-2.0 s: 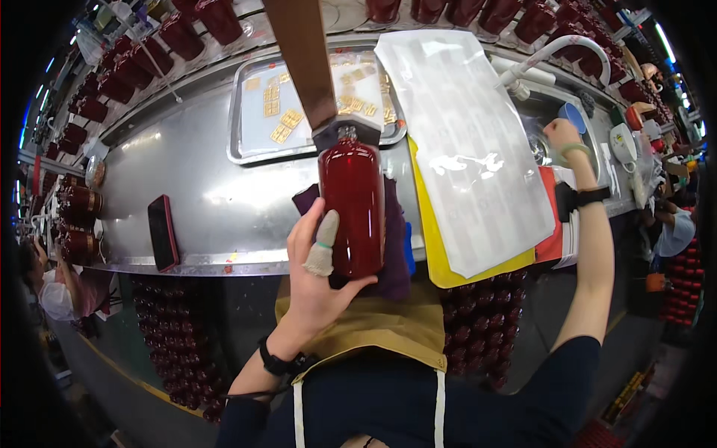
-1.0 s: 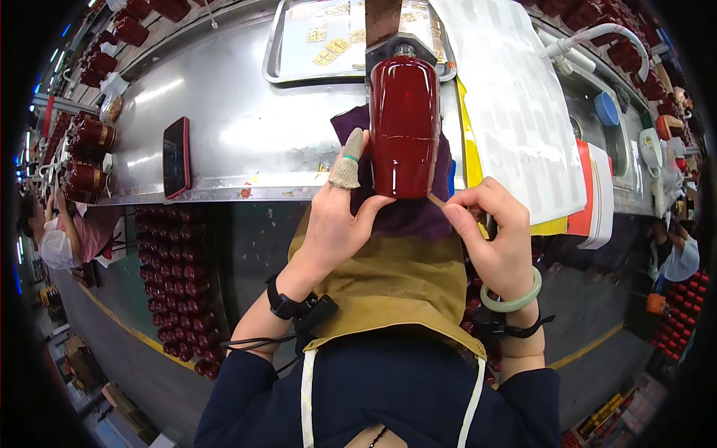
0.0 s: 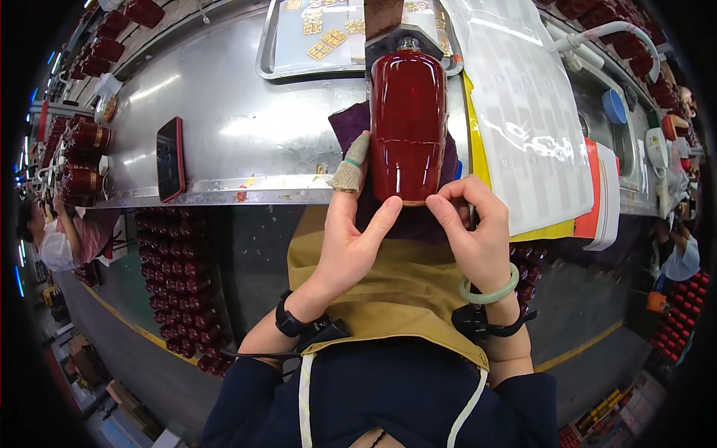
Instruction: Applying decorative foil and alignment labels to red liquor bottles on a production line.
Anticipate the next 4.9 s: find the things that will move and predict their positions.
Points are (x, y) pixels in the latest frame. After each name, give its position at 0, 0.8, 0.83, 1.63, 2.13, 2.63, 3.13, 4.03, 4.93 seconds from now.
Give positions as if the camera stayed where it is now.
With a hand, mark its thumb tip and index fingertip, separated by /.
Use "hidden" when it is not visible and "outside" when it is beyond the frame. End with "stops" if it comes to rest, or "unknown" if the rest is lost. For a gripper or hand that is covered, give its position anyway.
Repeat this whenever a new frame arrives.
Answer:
right hand: (430, 200)/(443, 204) (429, 199)/(441, 205) (429, 199)/(441, 205) (429, 201)/(441, 205) (427, 200)/(439, 204) (428, 199)/(444, 205) (427, 198)/(444, 204) (445, 202)/(456, 206) (436, 191)/(440, 194)

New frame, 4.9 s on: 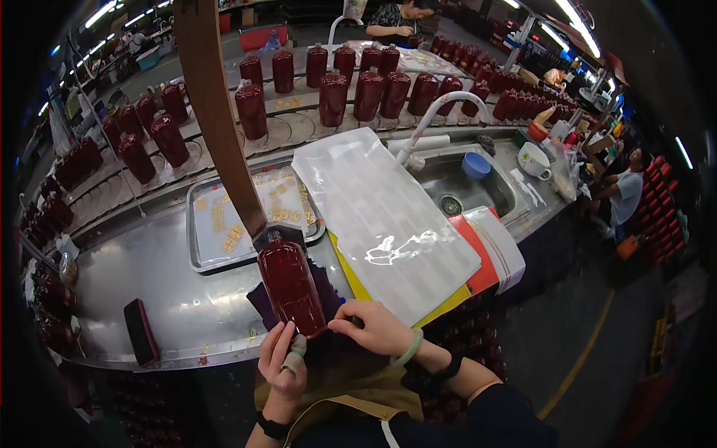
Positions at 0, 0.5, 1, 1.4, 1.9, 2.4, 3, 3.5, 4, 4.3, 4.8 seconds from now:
small dark scraper card: hidden hidden (357, 322) (358, 326) (364, 321) (371, 332) (372, 322) stops
left hand: (299, 340)/(300, 337) (299, 346)/(307, 335) (295, 344)/(278, 329) (290, 346)/(282, 337) (307, 340)/(283, 325) (305, 343)/(286, 328) (302, 342)/(291, 335) (304, 341)/(294, 333) (304, 341)/(285, 326) (302, 343)/(298, 342) (306, 339)/(296, 335)
right hand: (330, 325)/(338, 326) (331, 325)/(336, 326) (332, 323)/(336, 325) (332, 326)/(336, 329) (337, 329)/(347, 324) (337, 343)/(347, 339) (341, 330)/(352, 328) (338, 331)/(348, 328) (341, 331)/(350, 328) (341, 328)/(351, 326) (337, 332)/(345, 329)

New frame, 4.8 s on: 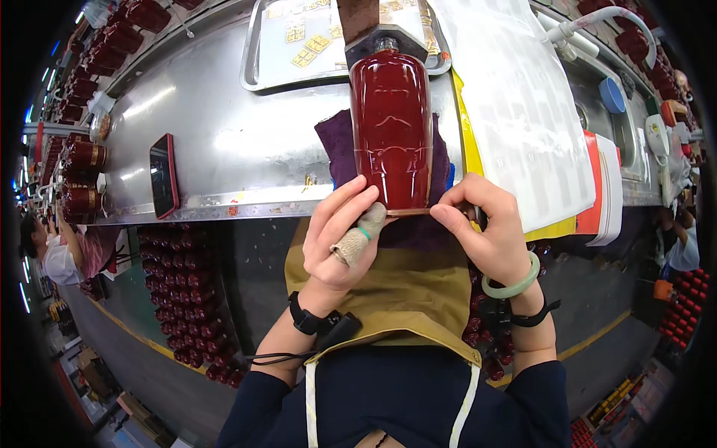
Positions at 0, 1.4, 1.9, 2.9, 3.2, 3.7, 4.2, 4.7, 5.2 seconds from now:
left hand: (386, 206)/(378, 199) (385, 213)/(386, 211) (375, 210)/(377, 210) (378, 206)/(376, 207) (378, 210)/(379, 212) (378, 207)/(374, 209) (392, 211)/(389, 211) (378, 208)/(376, 208) (377, 212)/(380, 209)

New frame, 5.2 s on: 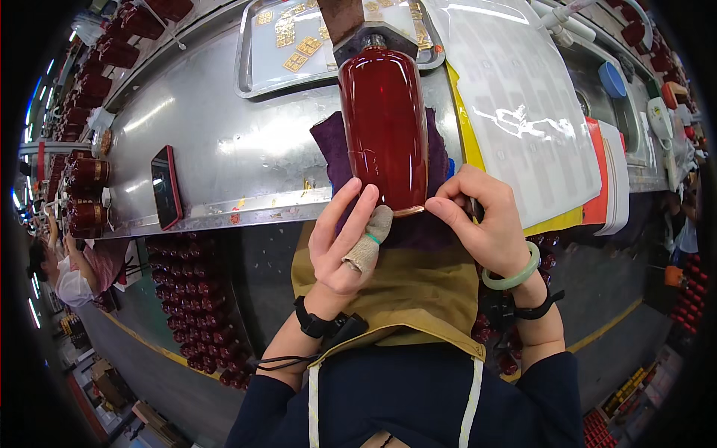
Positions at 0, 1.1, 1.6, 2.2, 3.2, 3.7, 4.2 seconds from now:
thin gold foil strip: (408, 211) (403, 213) (406, 212) (393, 214) (394, 212) (397, 212) (408, 210)
small dark scraper card: (475, 209) (471, 214) (468, 212) (456, 203) (454, 207) (454, 209) hidden
left hand: (377, 213)/(379, 209) (378, 205)/(371, 214) (377, 212)/(376, 201) (377, 207)/(365, 215) (374, 207)/(366, 214) (377, 207)/(365, 195) (374, 214)/(363, 192)
right hand: (430, 205)/(442, 205) (424, 208)/(438, 207) (423, 207)/(436, 206) (413, 204)/(429, 201) (410, 197)/(428, 199) (411, 199)/(427, 201) (440, 196)/(433, 192)

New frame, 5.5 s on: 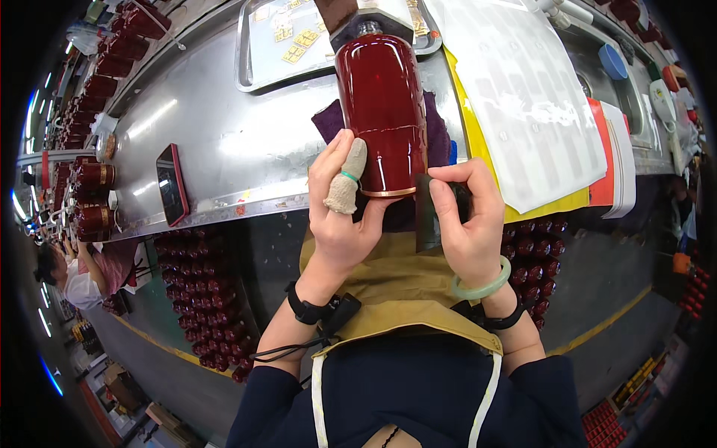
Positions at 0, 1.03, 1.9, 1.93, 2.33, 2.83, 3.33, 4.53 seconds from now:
small dark scraper card: (431, 213) (426, 215) (428, 211) (426, 214) (418, 217) (431, 213) (456, 199) (441, 201)
left hand: (390, 188)/(364, 143) (396, 187)/(397, 171) (373, 188)/(359, 163) (373, 188)/(359, 165) (376, 188)/(371, 165) (375, 191)/(368, 176) (367, 191)/(347, 167) (371, 197)/(345, 150)
right hand: (435, 184)/(436, 178) (432, 186)/(432, 180) (434, 186)/(436, 182) (432, 187)/(434, 184) (423, 191)/(425, 185) (436, 187)/(438, 181) (463, 173)/(463, 170) (446, 177)/(447, 167)

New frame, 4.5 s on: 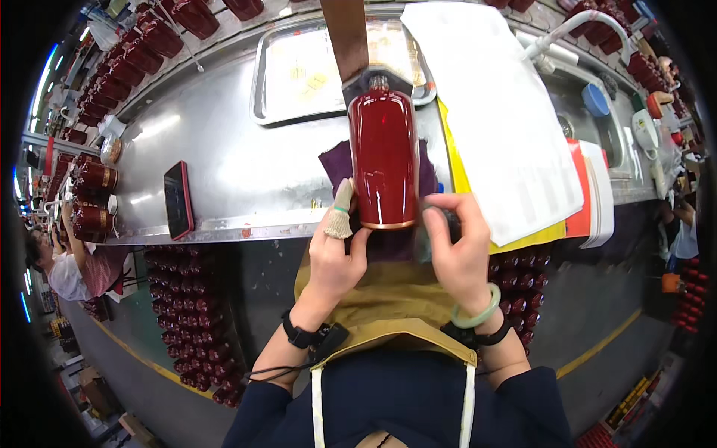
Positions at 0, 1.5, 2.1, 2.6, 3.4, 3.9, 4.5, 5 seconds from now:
red glass liquor bottle: (383, 156) (381, 161) (378, 168) (380, 163) (372, 160) (367, 152) (361, 156) (369, 161)
thin gold foil strip: (389, 226) (388, 232) (385, 239) (386, 233) (378, 227) (369, 212) (366, 216) (378, 227)
small dark scraper card: (428, 233) (350, 225) (348, 226) (350, 224) (344, 222) (337, 211) (331, 217) (340, 221)
translucent white cover sheet: (495, 118) (499, 117) (482, 64) (470, 32) (590, 93) (619, 278) hidden hidden
left hand: (366, 229)/(348, 185) (383, 222)/(353, 159) (377, 226)/(350, 163) (375, 224)/(349, 157) (376, 223)/(345, 160) (365, 209)/(338, 150) (364, 215)/(333, 154) (367, 219)/(339, 160)
right hand: (433, 213)/(435, 205) (495, 242)/(498, 232) (490, 123)/(499, 104) (524, 92)/(531, 86) (662, 125)/(658, 115) (611, 311)/(612, 307) (531, 224)/(535, 210) (565, 121)/(567, 124)

